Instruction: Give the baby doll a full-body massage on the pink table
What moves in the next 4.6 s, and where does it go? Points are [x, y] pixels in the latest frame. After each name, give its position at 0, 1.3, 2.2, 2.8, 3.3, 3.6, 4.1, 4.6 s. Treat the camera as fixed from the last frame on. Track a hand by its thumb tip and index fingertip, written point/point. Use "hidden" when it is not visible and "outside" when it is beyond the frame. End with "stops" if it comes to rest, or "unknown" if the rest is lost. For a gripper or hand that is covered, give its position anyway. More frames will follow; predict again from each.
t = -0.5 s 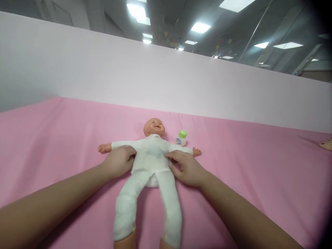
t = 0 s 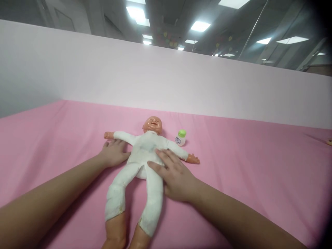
left hand: [132, 151]/[129, 142] [145, 147]/[149, 137] [149, 143]/[152, 134] [132, 129]/[129, 129] [130, 129]/[127, 122] [146, 144]/[154, 135] [126, 127]/[125, 128] [137, 133]/[135, 125]
right hand: [163, 181]/[149, 164] [157, 183]/[147, 161] [153, 177]/[148, 156] [144, 235]/[140, 207] outside/[132, 236] [156, 176]/[150, 165] [141, 233]/[140, 208] outside/[140, 223]

